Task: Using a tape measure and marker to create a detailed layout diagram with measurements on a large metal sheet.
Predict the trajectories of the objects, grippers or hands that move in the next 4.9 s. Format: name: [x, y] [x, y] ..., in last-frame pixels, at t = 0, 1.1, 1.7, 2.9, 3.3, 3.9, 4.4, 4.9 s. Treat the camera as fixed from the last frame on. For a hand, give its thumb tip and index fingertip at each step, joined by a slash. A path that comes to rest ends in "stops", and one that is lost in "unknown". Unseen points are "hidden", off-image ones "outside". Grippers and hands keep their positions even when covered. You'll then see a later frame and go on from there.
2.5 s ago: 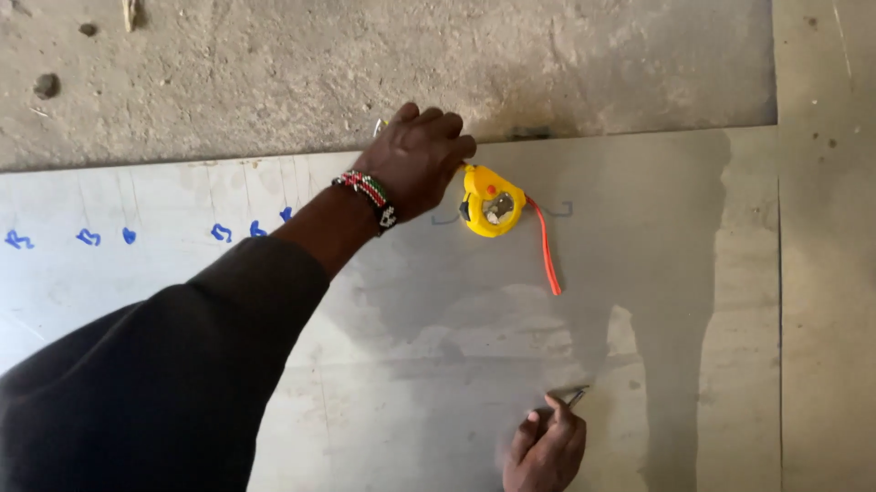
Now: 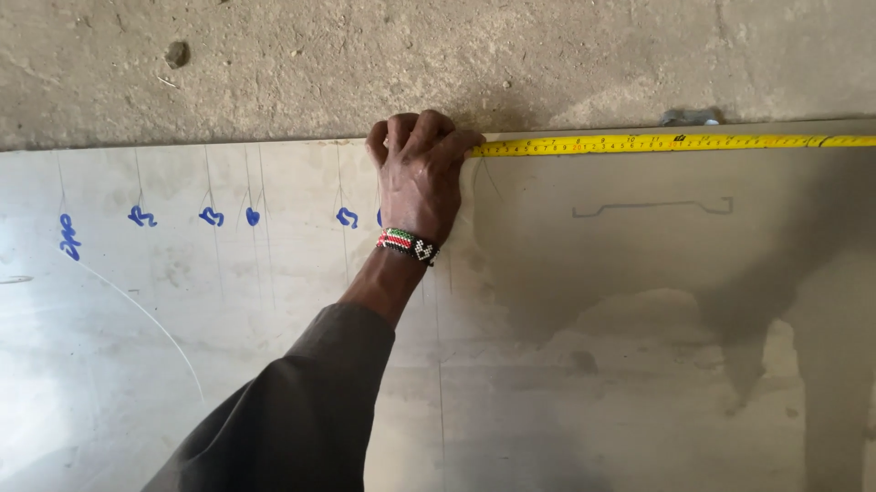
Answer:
yellow tape measure: [677, 142] [706, 142] [670, 141] stops
blue and silver marking pen: hidden [606, 174] [551, 151] [551, 162] [543, 151] [564, 192] [569, 158] [564, 154]

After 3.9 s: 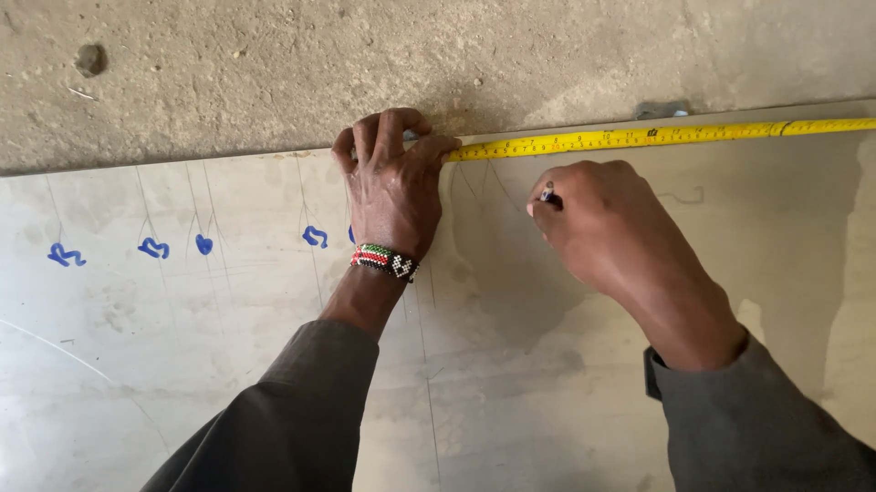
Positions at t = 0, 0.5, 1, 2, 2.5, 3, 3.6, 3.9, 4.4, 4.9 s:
blue and silver marking pen: [546, 195] [547, 159] [542, 154] [537, 157] [540, 161] [532, 164] [543, 157] [539, 160] [583, 328] [561, 363]
right hand: [530, 187]/[530, 194] [536, 164]/[529, 159] [529, 154]/[521, 152] [523, 159]/[513, 155] [528, 156]/[518, 153] [514, 168]/[508, 172] [526, 157]/[516, 156] [521, 160]/[517, 154] [584, 331]/[560, 317] [555, 383]/[538, 379]

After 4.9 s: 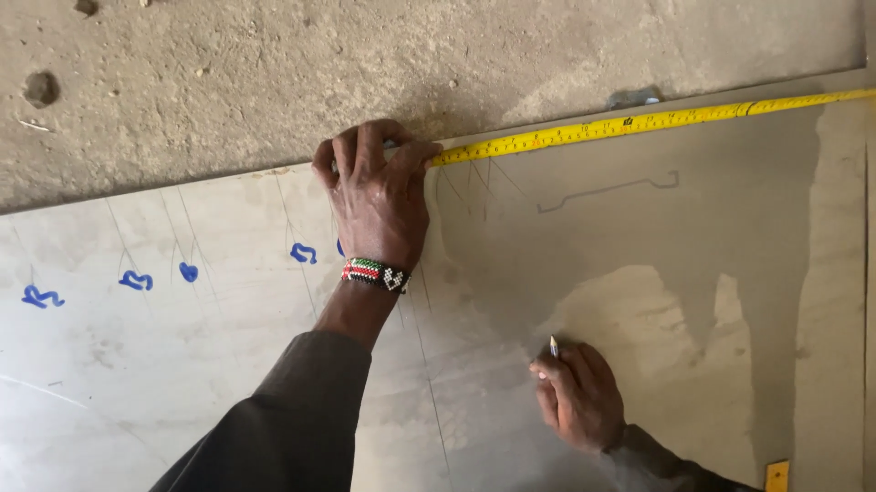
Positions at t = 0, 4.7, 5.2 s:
yellow tape measure: [628, 124] [674, 126] [663, 130]
blue and silver marking pen: [554, 350] hidden [845, 61]
left hand: [423, 151]/[433, 152] [459, 147]/[480, 153] [455, 156]/[480, 154]

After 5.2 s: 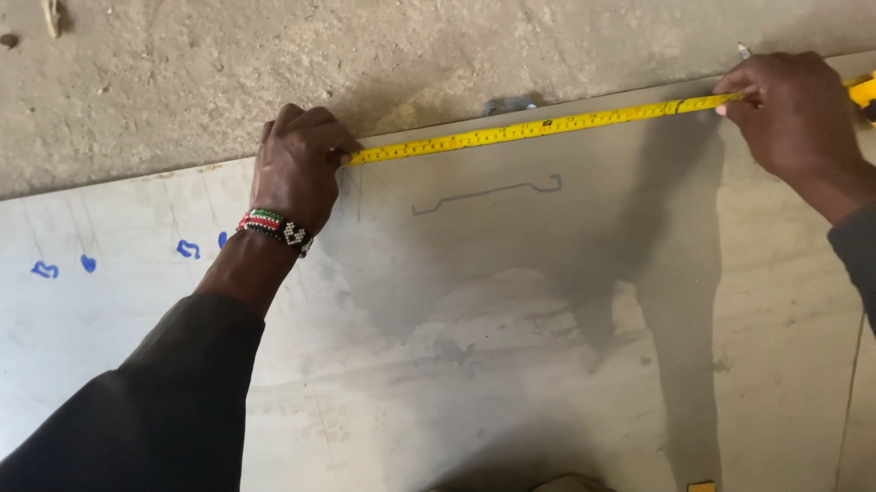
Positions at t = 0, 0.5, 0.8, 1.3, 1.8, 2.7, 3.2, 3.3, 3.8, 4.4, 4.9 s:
blue and silver marking pen: [745, 52] [729, 47] [725, 49] [725, 50] [726, 50] [728, 56] [726, 52] [730, 56] [737, 54] stops
right hand: [721, 103]/[721, 89] [712, 94]/[721, 98] [712, 95]/[723, 95] [713, 96]/[725, 100] [714, 96]/[724, 101] [713, 97]/[722, 95] [720, 98]/[727, 102] [724, 101]/[729, 104] [725, 99]/[726, 106] [719, 90]/[721, 96] [716, 95]/[721, 101]

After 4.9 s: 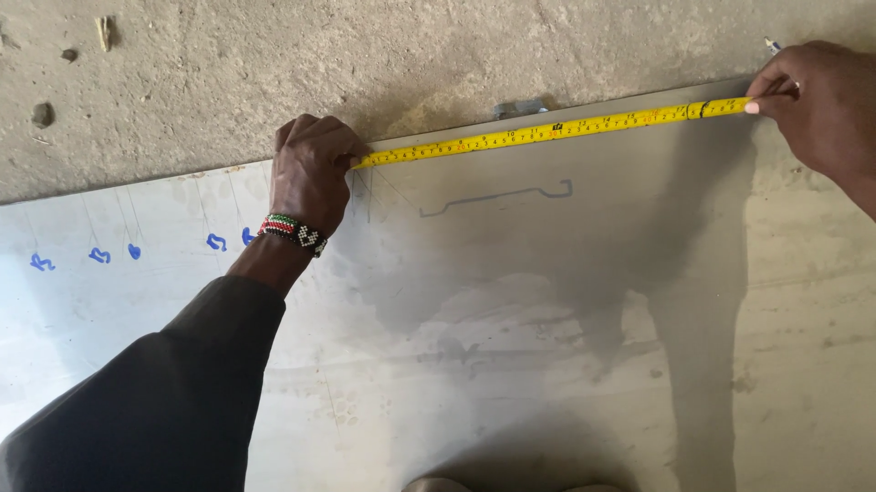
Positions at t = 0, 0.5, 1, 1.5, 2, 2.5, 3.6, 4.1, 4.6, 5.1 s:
yellow tape measure: [557, 130] [561, 130] [558, 129] [560, 130] [559, 131] [559, 130] [690, 105] [691, 108] [695, 107] [699, 104]
blue and silver marking pen: [775, 46] [773, 49] [766, 52] [769, 53] [767, 52] [766, 54] [777, 46] outside [860, 114] [838, 88]
left hand: [340, 154]/[363, 165] [350, 160]/[366, 161] [350, 160]/[363, 158] [347, 161]/[364, 160] [348, 160]/[362, 163] [352, 164]/[372, 151] [638, 107]/[673, 96] [650, 92]/[661, 103] [645, 114]/[668, 104] [643, 114]/[679, 100]
right hand: [748, 97]/[753, 104] [746, 100]/[758, 100] [751, 101]/[751, 107] [749, 103]/[752, 106] [748, 102]/[753, 106] [747, 103]/[750, 107] [750, 96]/[760, 98] [846, 80]/[858, 62] [856, 113]/[825, 101] [863, 76]/[826, 70]

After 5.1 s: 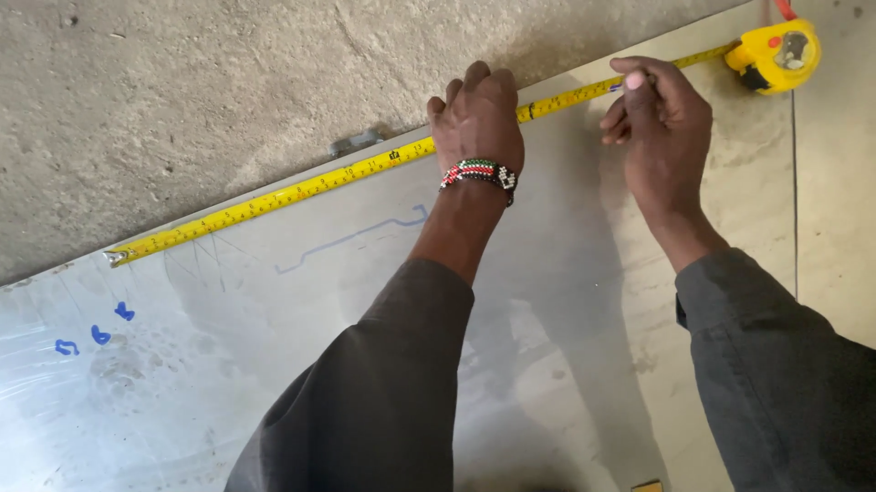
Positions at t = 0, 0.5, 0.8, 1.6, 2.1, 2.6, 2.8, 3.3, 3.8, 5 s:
blue and silver marking pen: [620, 87] [639, 97] [702, 80] [845, 0] outside [715, 15] [677, 29] [669, 38] [671, 32] [711, 65]
left hand: [481, 130]/[509, 112] [481, 132]/[504, 109] [484, 132]/[503, 112] [475, 129]/[504, 121] [475, 132]/[507, 124] [475, 129]/[506, 125] [474, 127]/[506, 123] [477, 124]/[506, 122] [506, 115]/[536, 105] [594, 96]/[612, 65]
right hand: [633, 75]/[608, 70] [623, 97]/[611, 95] [678, 76]/[684, 70] [743, 69]/[807, 12] [752, 72]/outside unknown

